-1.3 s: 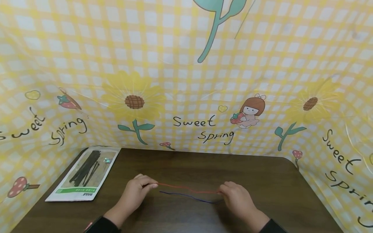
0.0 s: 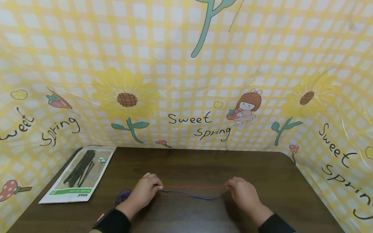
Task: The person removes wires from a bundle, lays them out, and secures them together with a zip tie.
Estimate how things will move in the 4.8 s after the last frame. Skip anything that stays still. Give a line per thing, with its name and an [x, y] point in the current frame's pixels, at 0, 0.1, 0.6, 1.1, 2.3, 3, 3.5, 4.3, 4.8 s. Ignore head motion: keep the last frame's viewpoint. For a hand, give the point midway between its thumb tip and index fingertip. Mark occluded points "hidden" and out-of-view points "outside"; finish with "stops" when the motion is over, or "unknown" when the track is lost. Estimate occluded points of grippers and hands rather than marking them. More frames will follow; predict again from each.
red wire: [194, 187] [194, 187] [195, 190] [201, 181] [194, 192] stops
coiled blue wire bundle: [123, 196] [123, 196] [123, 196] [123, 196] [123, 196] [123, 196] [123, 196] [120, 206] [119, 199]
left hand: [157, 187] [157, 187] [158, 190] [148, 187] [149, 182] [134, 190] [133, 196] [127, 202] [124, 194]
right hand: [220, 187] [219, 187] [219, 191] [226, 191] [214, 187] [207, 195] [210, 201] [212, 203] [210, 200]

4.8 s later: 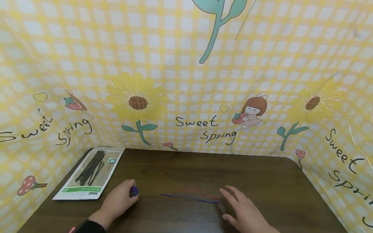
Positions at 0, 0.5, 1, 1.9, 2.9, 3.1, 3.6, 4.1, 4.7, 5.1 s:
coiled blue wire bundle: [134, 191] [149, 188] [165, 189] [187, 195] [191, 196] [191, 196] hidden hidden [177, 200] [174, 202]
thin brown wire: hidden hidden hidden hidden hidden hidden hidden [198, 191] [204, 188] [211, 185]
left hand: [132, 193] [149, 189] [163, 190] [188, 202] [190, 196] [190, 196] [187, 199] [181, 197] [175, 206] [178, 208]
right hand: [215, 202] [211, 196] [199, 190] [184, 200] [191, 195] [191, 194] [196, 194] [202, 189] [212, 184] [218, 181]

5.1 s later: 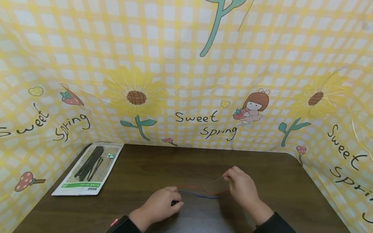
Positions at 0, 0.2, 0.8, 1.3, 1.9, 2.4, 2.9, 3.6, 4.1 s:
thin brown wire: [211, 182] [212, 181] [213, 178] [200, 182] [185, 186] [177, 187] stops
left hand: [177, 204] [176, 204] [170, 201] [161, 195] [146, 192] [139, 192] stops
right hand: [218, 177] [220, 176] [225, 173] [221, 176] [208, 183] [200, 186] [199, 187] stops

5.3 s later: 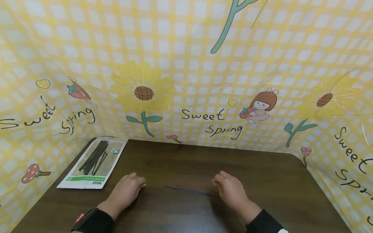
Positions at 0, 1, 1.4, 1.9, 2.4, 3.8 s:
thin brown wire: [181, 183] [190, 180] [198, 177] [204, 177] [207, 181] [206, 183]
left hand: [140, 186] [149, 180] [157, 181] [162, 177] [167, 178] [170, 183]
right hand: [207, 184] [217, 180] [227, 178] [234, 179] [236, 185] [232, 188]

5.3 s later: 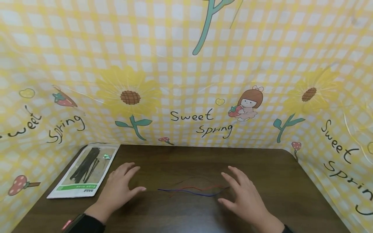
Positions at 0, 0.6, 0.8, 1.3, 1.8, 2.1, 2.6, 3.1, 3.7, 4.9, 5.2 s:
coiled blue wire bundle: [120, 194] [120, 194] [120, 194] [123, 197] [122, 189] [134, 185] [155, 185] [171, 191] [186, 199] [182, 196] [181, 197]
left hand: [138, 177] [130, 189] [130, 192] [125, 201] [124, 191] [136, 186] [157, 186] [173, 191] [188, 196] [182, 193] [182, 194]
right hand: [215, 185] [215, 187] [216, 187] [216, 189] [216, 189] [216, 187] [215, 183] [199, 190] [183, 201] [196, 191] [198, 191]

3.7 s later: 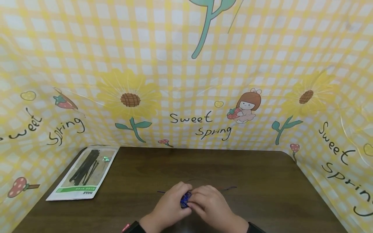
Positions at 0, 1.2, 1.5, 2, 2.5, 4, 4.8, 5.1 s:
coiled blue wire bundle: [185, 199] [181, 197] [181, 197] [177, 198] [176, 199] [172, 199] [165, 197] [163, 194]
blue wire: hidden [194, 193] [194, 193] [194, 192] [198, 188] [202, 185] stops
left hand: [187, 198] [181, 195] [181, 195] [177, 198] [177, 199] [175, 197] [169, 194] [166, 190]
right hand: [182, 203] [195, 192] [197, 192] [201, 189] [208, 184] [219, 179] [226, 177] [225, 178]

